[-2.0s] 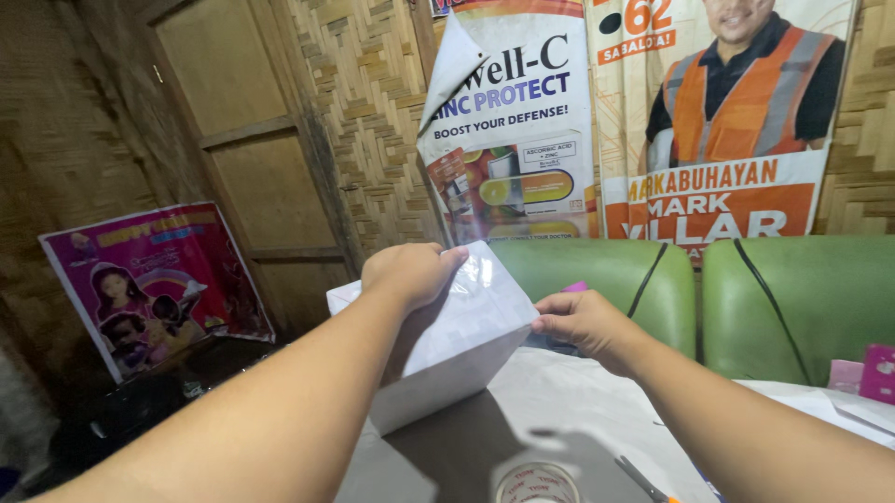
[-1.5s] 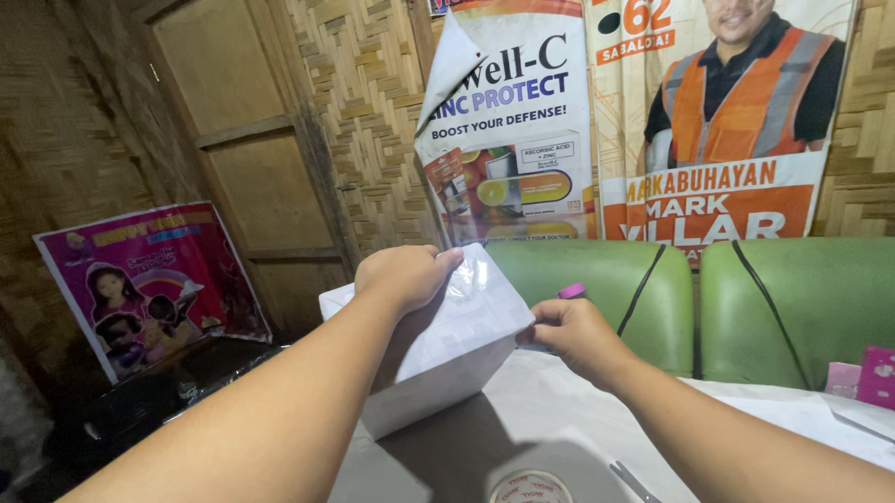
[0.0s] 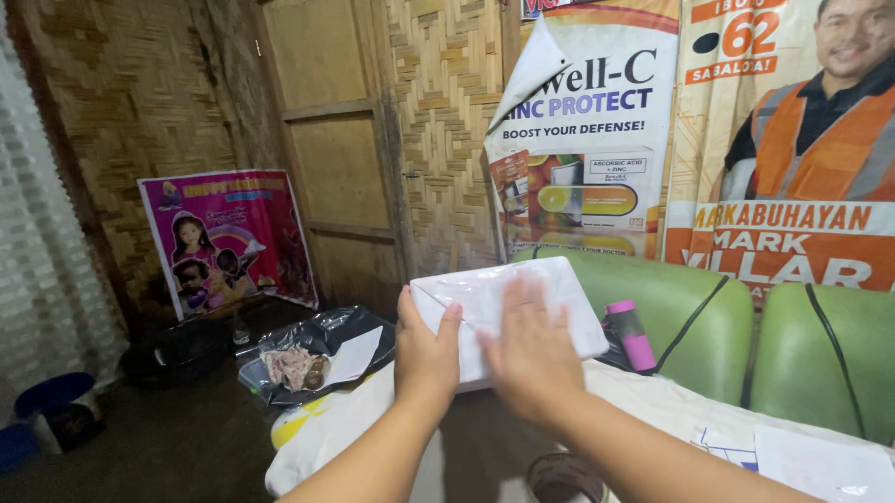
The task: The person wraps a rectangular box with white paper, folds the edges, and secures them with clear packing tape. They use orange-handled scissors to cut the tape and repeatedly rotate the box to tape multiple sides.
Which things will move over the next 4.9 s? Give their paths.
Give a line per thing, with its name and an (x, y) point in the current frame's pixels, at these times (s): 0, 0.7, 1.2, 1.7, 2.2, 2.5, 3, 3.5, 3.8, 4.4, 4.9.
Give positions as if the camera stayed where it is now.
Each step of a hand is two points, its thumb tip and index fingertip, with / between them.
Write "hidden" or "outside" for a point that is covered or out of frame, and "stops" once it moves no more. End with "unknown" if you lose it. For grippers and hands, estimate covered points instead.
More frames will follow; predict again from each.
box wrapped in white paper: (501, 324) (499, 328) (513, 381) (518, 400) (517, 399) (503, 418) (503, 433) (505, 425) stops
roll of clear packing tape: (565, 479) (565, 479) (565, 479) outside outside outside (698, 455) (641, 412) (634, 415) (645, 412) (722, 410)
left hand: (455, 304)/(404, 285) (455, 313)/(409, 291) (467, 371)/(430, 348) (464, 410)/(429, 418) (457, 403)/(425, 423) (459, 454)/(422, 462) outside/(448, 497) (671, 421)/(585, 350) (639, 407)/(586, 372) (561, 368)/(562, 365) (622, 350)/(614, 353)
right hand: (482, 334)/(516, 278) (513, 307)/(521, 266) (592, 329)/(572, 346) outside/(604, 486) outside outside (708, 414)/(711, 432) (644, 364)/(639, 381) (640, 364)/(631, 384) (671, 357)/(658, 377) (761, 354)/(745, 377)

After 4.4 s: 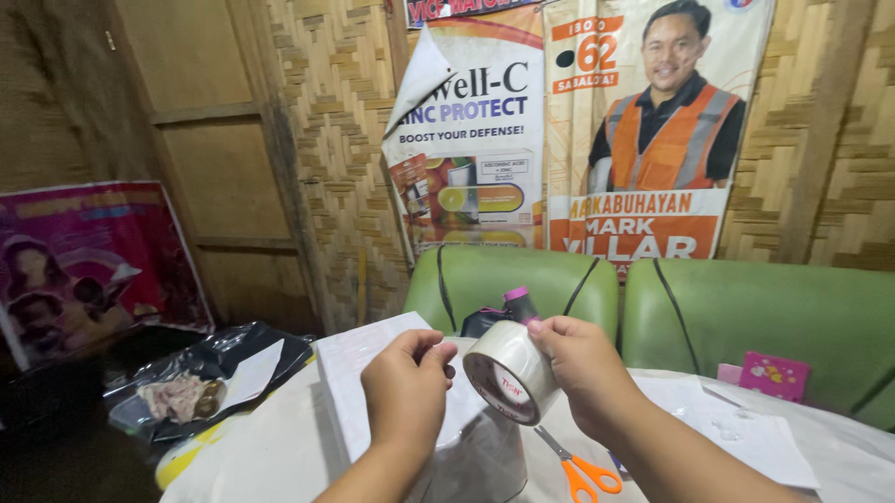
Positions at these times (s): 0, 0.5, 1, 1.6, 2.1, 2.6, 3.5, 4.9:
roll of clear packing tape: (512, 372) (562, 359) (595, 386) (558, 354) (559, 347) (549, 353) (569, 350) (575, 376)
left hand: (443, 345)/(444, 343) (496, 325)/(491, 328) (630, 353)/(588, 354) (566, 333)/(559, 328) (546, 329)/(532, 341) (552, 342)/(508, 311) (554, 326)/(553, 334) (545, 334)/(531, 342)
right hand: (532, 324)/(524, 343) (593, 312)/(584, 332) (612, 335)/(611, 360) (583, 299)/(562, 328) (555, 287)/(563, 340) (546, 284)/(551, 335) (583, 278)/(569, 324) (564, 266)/(554, 345)

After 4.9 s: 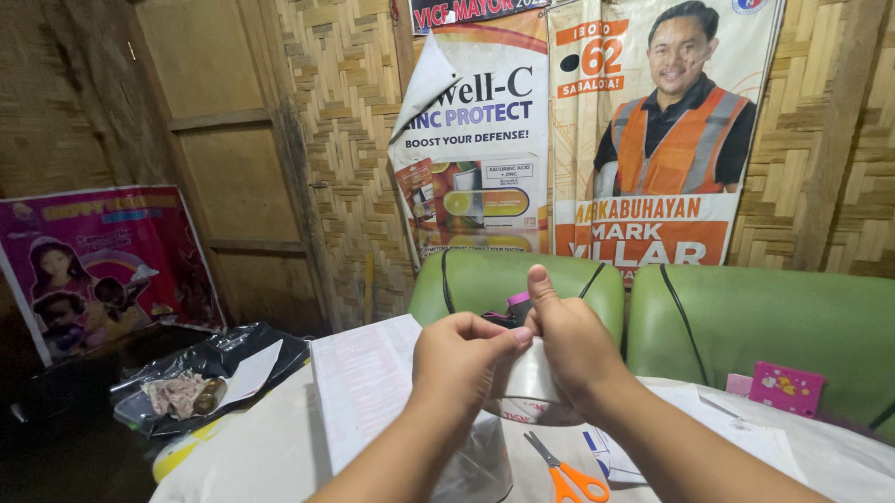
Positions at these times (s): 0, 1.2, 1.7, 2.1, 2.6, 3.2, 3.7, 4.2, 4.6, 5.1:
roll of clear packing tape: (536, 380) (537, 371) (542, 378) (548, 379) (540, 397) (534, 400) (509, 391) (503, 374) (501, 377) (501, 384)
left hand: (521, 338)/(508, 345) (497, 344)/(500, 334) (501, 362)/(490, 351) (509, 363)/(498, 353) (499, 380)/(485, 379) (483, 368)/(484, 370) (483, 365)/(475, 376) (465, 352)/(451, 357) (453, 355)/(455, 358) (472, 353)/(455, 349)
right hand: (540, 270)/(532, 349) (540, 348)/(522, 334) (536, 347)/(519, 341) (537, 343)/(522, 340) (537, 369)/(524, 361) (536, 382)/(511, 363) (537, 351)/(543, 349) (479, 409)/(489, 408) (475, 411)/(507, 415) (480, 403)/(499, 412)

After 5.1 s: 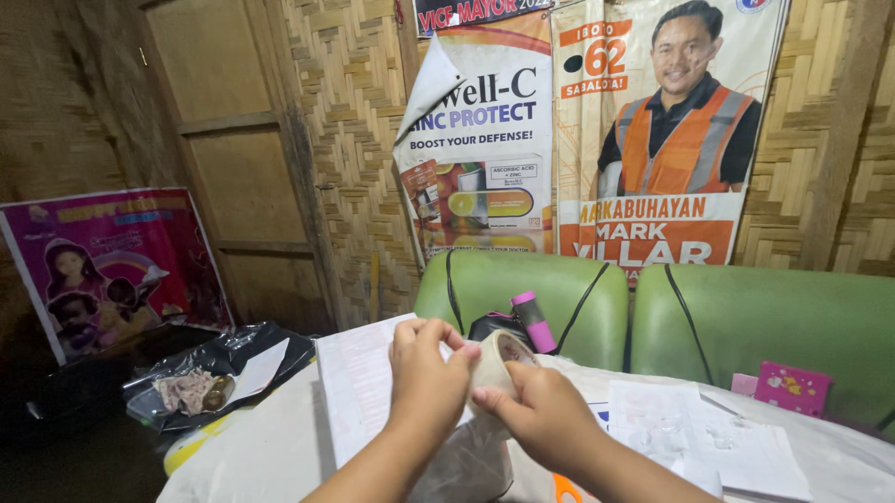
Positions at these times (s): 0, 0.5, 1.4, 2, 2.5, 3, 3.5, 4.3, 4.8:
roll of clear packing tape: (502, 377) (500, 405) (526, 450) (545, 459) (523, 466) (524, 439) (519, 434) stops
left hand: (474, 346)/(457, 343) (443, 351)/(429, 364) (373, 412)/(367, 430) outside outside outside outside outside outside
right hand: (482, 395)/(500, 405) (477, 402)/(505, 407) (504, 470)/(531, 445) (524, 484)/(536, 459) (517, 481)/(528, 456) (510, 475)/(529, 438) (502, 474)/(516, 440) (492, 463)/(505, 434) (487, 453)/(504, 430)

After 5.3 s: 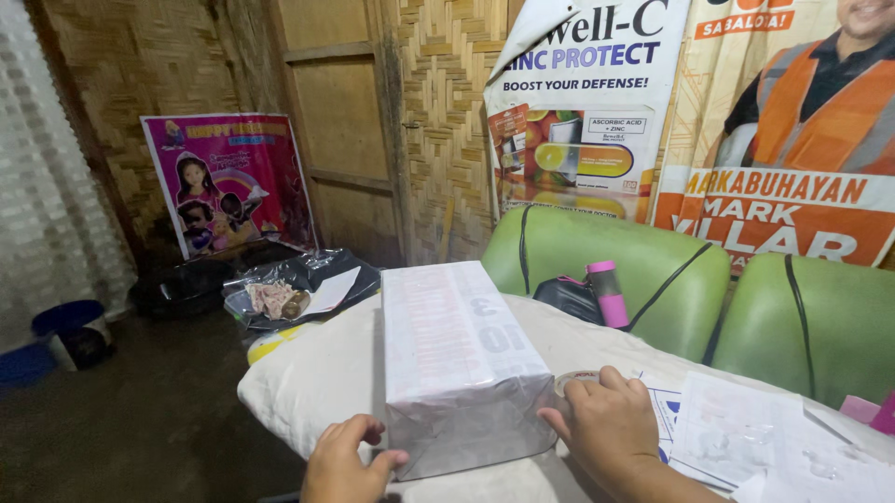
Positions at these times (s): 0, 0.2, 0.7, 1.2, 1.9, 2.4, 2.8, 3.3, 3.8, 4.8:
box wrapped in white paper: (463, 367) (463, 367) (463, 367) (463, 367) (463, 367) (463, 367) (463, 367) (462, 354) (443, 355) (445, 346)
roll of clear packing tape: (583, 401) (584, 400) (583, 401) (583, 399) (580, 398) (580, 397) (581, 398) (592, 402) (571, 397) (579, 428)
left hand: (402, 458)/(377, 430) (392, 443)/(381, 420) (370, 392)/(363, 368) (431, 424)/(439, 384) (501, 404)/(501, 368) (486, 415)/(499, 365) (519, 421)/(542, 339) (526, 432)/(554, 376) (517, 449)/(530, 394) (515, 448)/(569, 461)
right hand: (545, 415)/(566, 395) (547, 415)/(567, 397) (549, 419)/(570, 400) (550, 417)/(569, 399) (546, 418)/(570, 403) (547, 418)/(570, 400) (550, 417)/(568, 395) (570, 437)/(580, 398) (550, 440)/(564, 403) (615, 468)/(629, 411)

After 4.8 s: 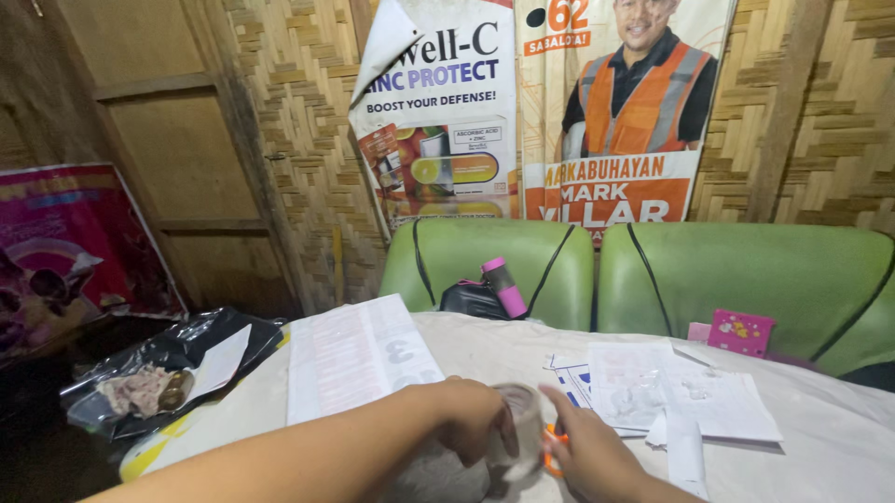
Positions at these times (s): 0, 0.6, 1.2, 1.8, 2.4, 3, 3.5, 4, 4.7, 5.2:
roll of clear packing tape: (512, 425) (508, 420) (506, 412) (493, 407) (497, 412) (498, 420) (487, 415) stops
orange-handled scissors: (554, 444) (562, 464) (563, 493) (523, 472) (535, 466) (549, 460) (526, 375) (477, 324) (472, 335) (471, 339)
left hand: (461, 465)/(510, 457) (468, 456)/(519, 447) (461, 443)/(507, 428) (450, 439)/(494, 420) (463, 437)/(497, 411) (483, 415)/(506, 408) (502, 384)/(516, 378) (477, 344)/(485, 351) (472, 344)/(479, 356) (471, 355)/(479, 369)
right hand: (548, 447)/(547, 391) (592, 486)/(593, 482) outside (534, 484)/outside unknown

